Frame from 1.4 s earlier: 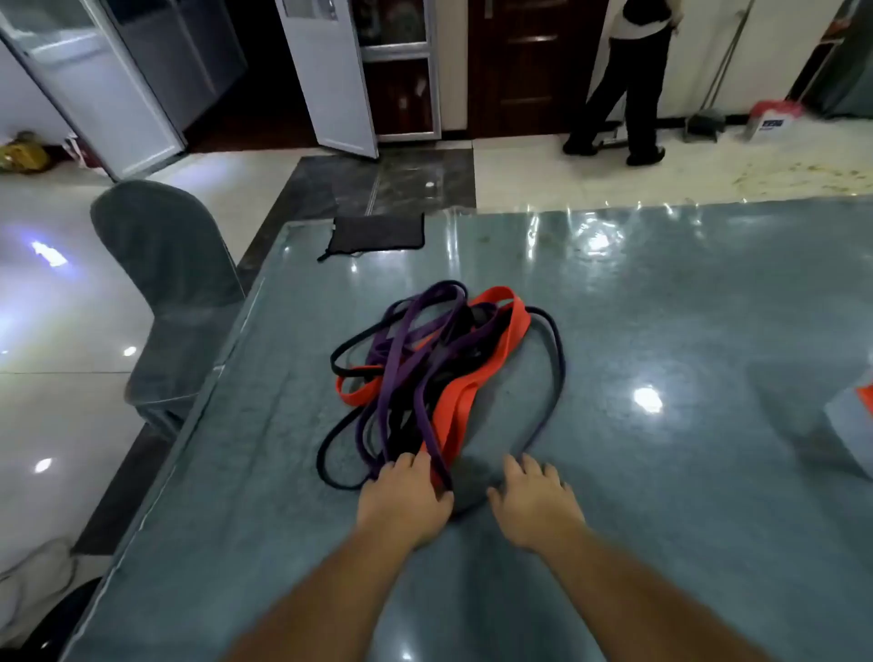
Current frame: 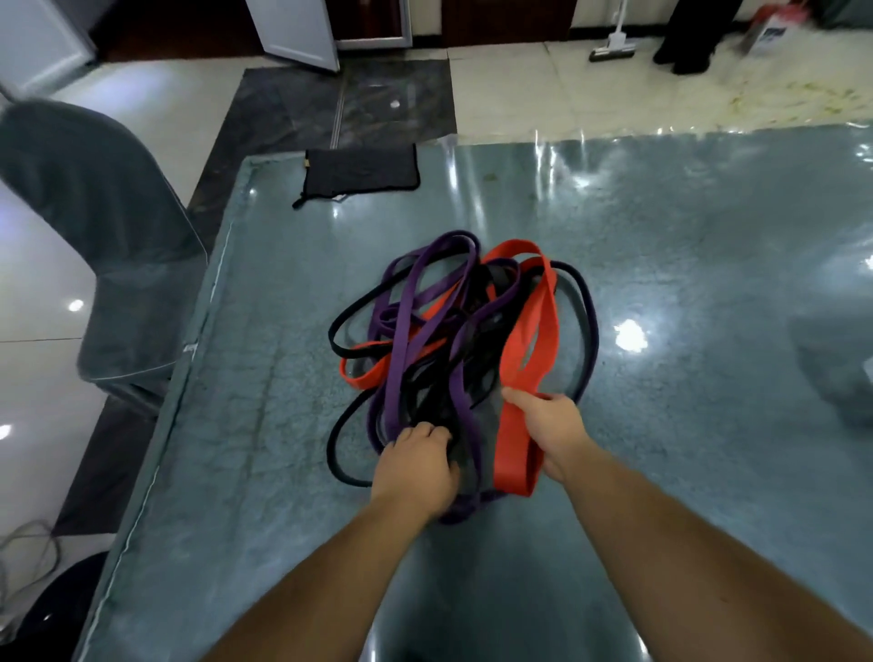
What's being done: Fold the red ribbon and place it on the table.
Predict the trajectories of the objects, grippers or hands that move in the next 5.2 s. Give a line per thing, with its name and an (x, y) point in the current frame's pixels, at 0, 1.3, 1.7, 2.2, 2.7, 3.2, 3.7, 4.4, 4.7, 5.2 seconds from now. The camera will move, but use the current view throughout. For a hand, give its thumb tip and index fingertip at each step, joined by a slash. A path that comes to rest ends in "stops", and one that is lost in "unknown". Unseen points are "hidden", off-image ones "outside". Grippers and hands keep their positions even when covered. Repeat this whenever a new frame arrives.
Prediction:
red ribbon band: (525, 369) (756, 453) (728, 367) (778, 166) (819, 176) outside (868, 417) outside outside outside
left hand: (454, 455)/(447, 432) (754, 461)/(757, 423) (614, 419)/(629, 396) (597, 253)/(596, 241) (678, 4)/(688, 27) (787, 184)/(790, 235) outside/(856, 291) outside outside outside
right hand: (503, 390)/(505, 400) (703, 351)/(682, 418) (678, 262)/(660, 272) outside outside/(872, 58) outside outside outside outside outside

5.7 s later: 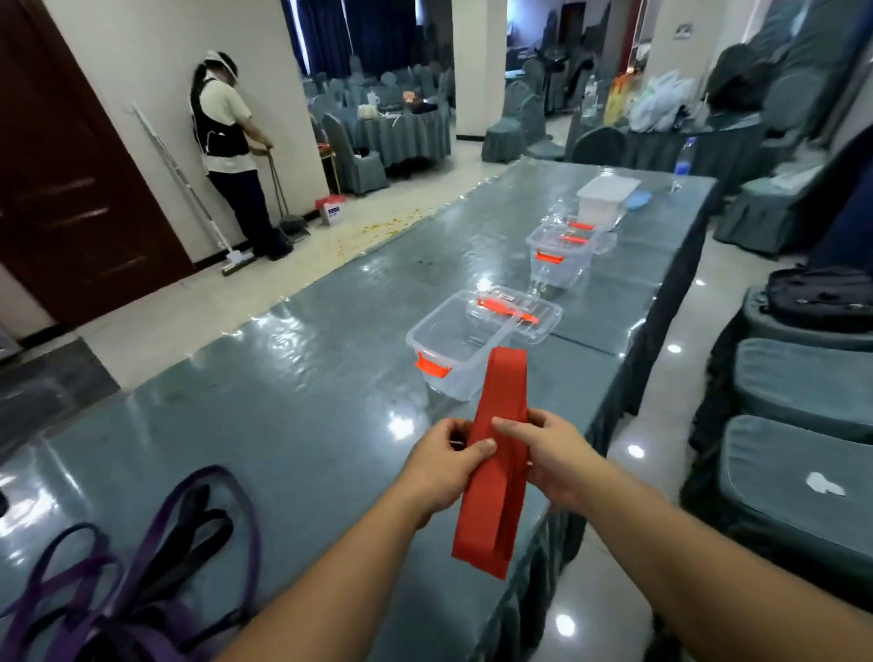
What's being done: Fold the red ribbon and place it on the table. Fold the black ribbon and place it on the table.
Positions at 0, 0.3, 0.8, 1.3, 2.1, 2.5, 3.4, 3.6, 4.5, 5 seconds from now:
red ribbon band: (496, 461) (621, 417) (795, 414) (807, 329) (788, 260) (794, 237) (715, 195) (693, 188) (656, 196) (660, 190)
left hand: (492, 441)/(481, 437) (589, 399)/(582, 399) (667, 381)/(656, 380) (686, 305)/(675, 303) (698, 261)/(687, 260) (716, 240)/(704, 241) (657, 214)/(647, 216) (645, 212)/(635, 215) (643, 224)/(630, 230) (643, 223)/(630, 229)
right hand: (490, 422)/(489, 417) (602, 395)/(601, 391) (770, 406)/(766, 397) (801, 343)/(784, 332) (781, 273)/(766, 267) (778, 245)/(767, 243) (706, 208)/(695, 208) (685, 201)/(675, 203) (643, 217)/(627, 217) (651, 222)/(628, 215)

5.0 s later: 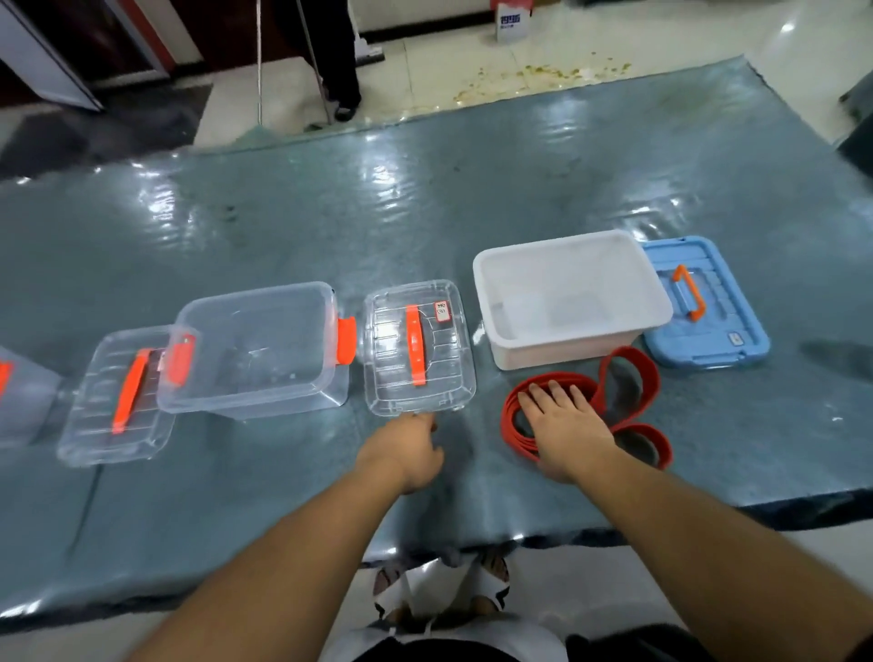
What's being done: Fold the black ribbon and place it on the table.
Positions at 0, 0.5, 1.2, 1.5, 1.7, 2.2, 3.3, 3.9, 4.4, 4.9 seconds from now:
red ribbon band: (589, 412) (562, 422) hidden hidden hidden hidden hidden hidden hidden hidden
left hand: (436, 446)/(430, 425) (287, 457)/(285, 439) outside outside outside outside outside outside outside outside
right hand: (532, 444)/(523, 384) (392, 447)/(390, 415) outside outside outside outside outside outside outside outside

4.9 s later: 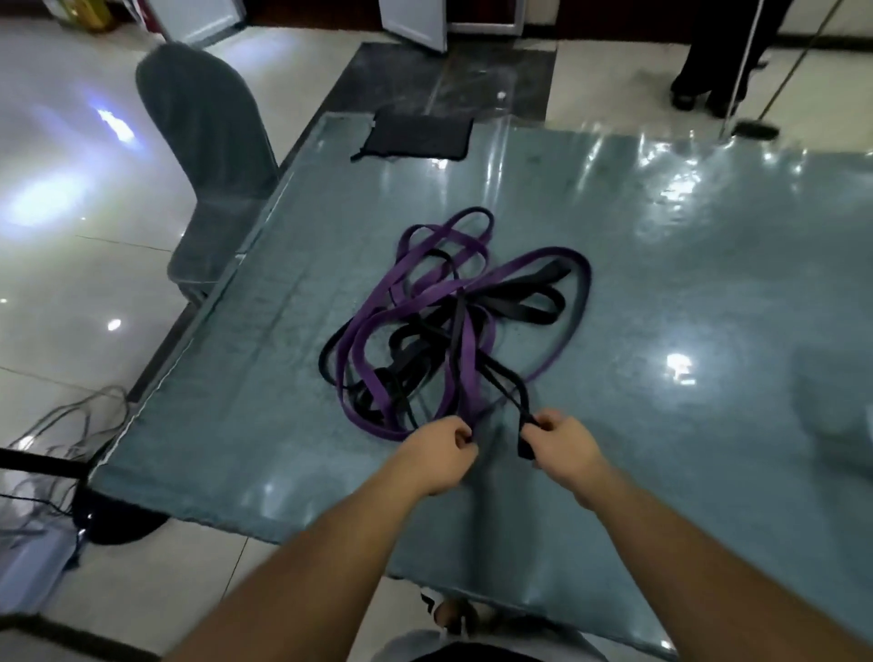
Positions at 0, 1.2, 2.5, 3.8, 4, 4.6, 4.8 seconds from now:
black ribbon bands: (457, 348) (502, 334) (688, 160) (579, 453) (563, 452) (552, 452) (544, 432)
left hand: (475, 442)/(470, 436) (553, 304)/(572, 257) (610, 183)/(616, 213) (427, 367)/(430, 361) (414, 387)/(411, 382) (421, 397)/(413, 399) (463, 348)/(439, 350)
right hand: (528, 429)/(527, 440) (565, 252)/(531, 300) outside/(854, 77) (583, 404)/(587, 415) (557, 408)/(561, 418) (541, 404)/(543, 413) (538, 377)/(541, 391)

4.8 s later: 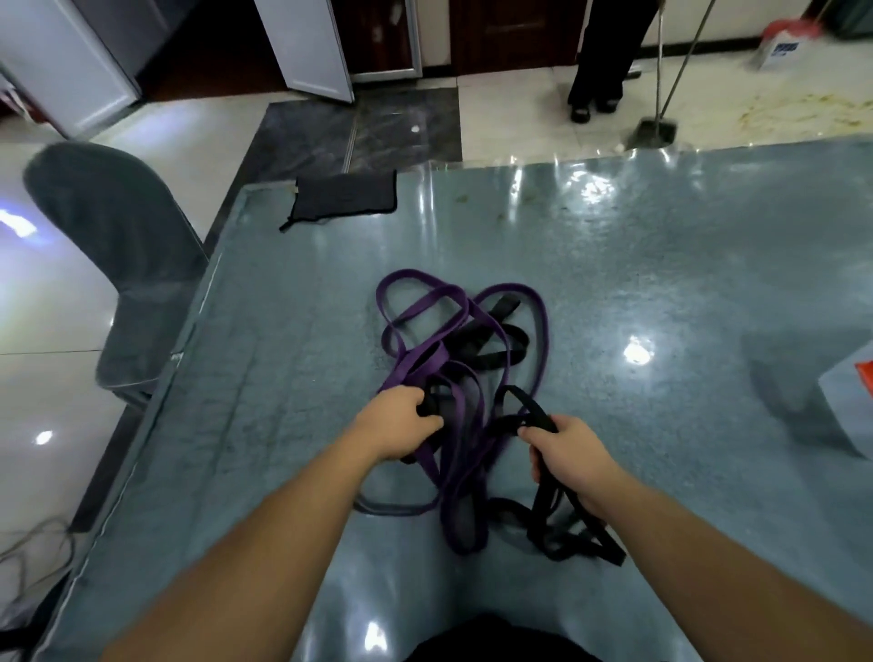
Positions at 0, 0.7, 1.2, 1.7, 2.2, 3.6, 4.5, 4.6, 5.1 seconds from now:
black ribbon bands: (539, 478) (524, 390) (580, 326) (690, 291) (592, 298) (655, 344) (788, 385) (810, 406) (871, 431)
left hand: (440, 416)/(416, 425) (488, 361)/(515, 332) (482, 395)/(459, 353) (569, 331)/(555, 331) (545, 146)/(532, 172) (662, 190)/(678, 174) (858, 118)/(863, 131) (849, 161)/(871, 175) outside
right hand: (522, 431)/(529, 445) (498, 361)/(513, 346) (600, 255)/(621, 251) (850, 156)/(809, 147) (666, 294)/(643, 344) (703, 223)/(675, 247) (846, 308)/(813, 323) (851, 319)/(816, 337) outside/(861, 314)

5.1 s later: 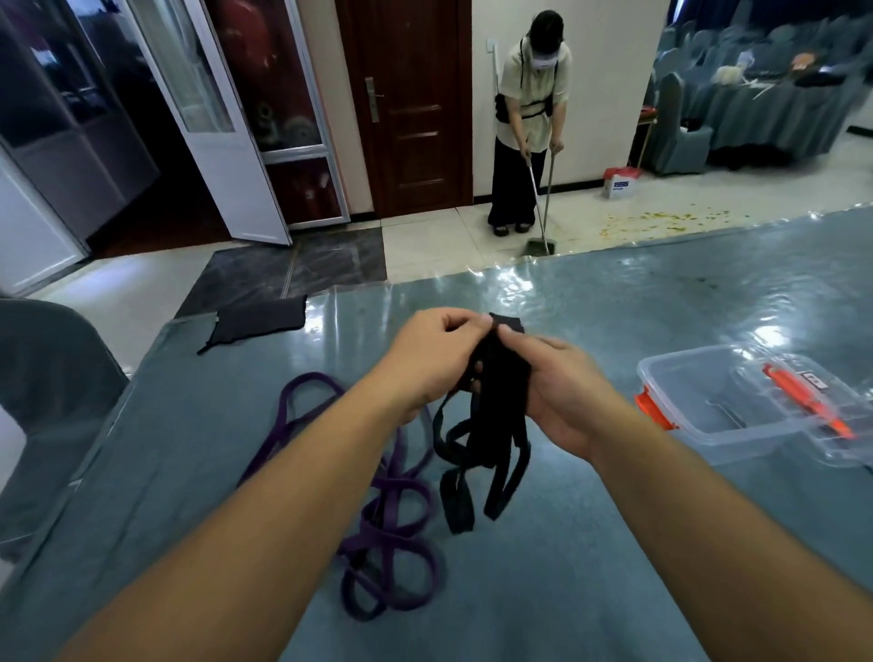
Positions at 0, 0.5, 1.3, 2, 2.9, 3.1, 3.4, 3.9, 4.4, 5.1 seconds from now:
black ribbon bands: (494, 410) (527, 452) (732, 506) outside outside outside outside outside outside outside
left hand: (487, 315)/(499, 329) (515, 430)/(525, 403) (723, 514)/(712, 504) outside outside outside outside outside outside outside
right hand: (498, 326)/(476, 344) (539, 273)/(512, 297) outside outside outside outside outside outside outside outside

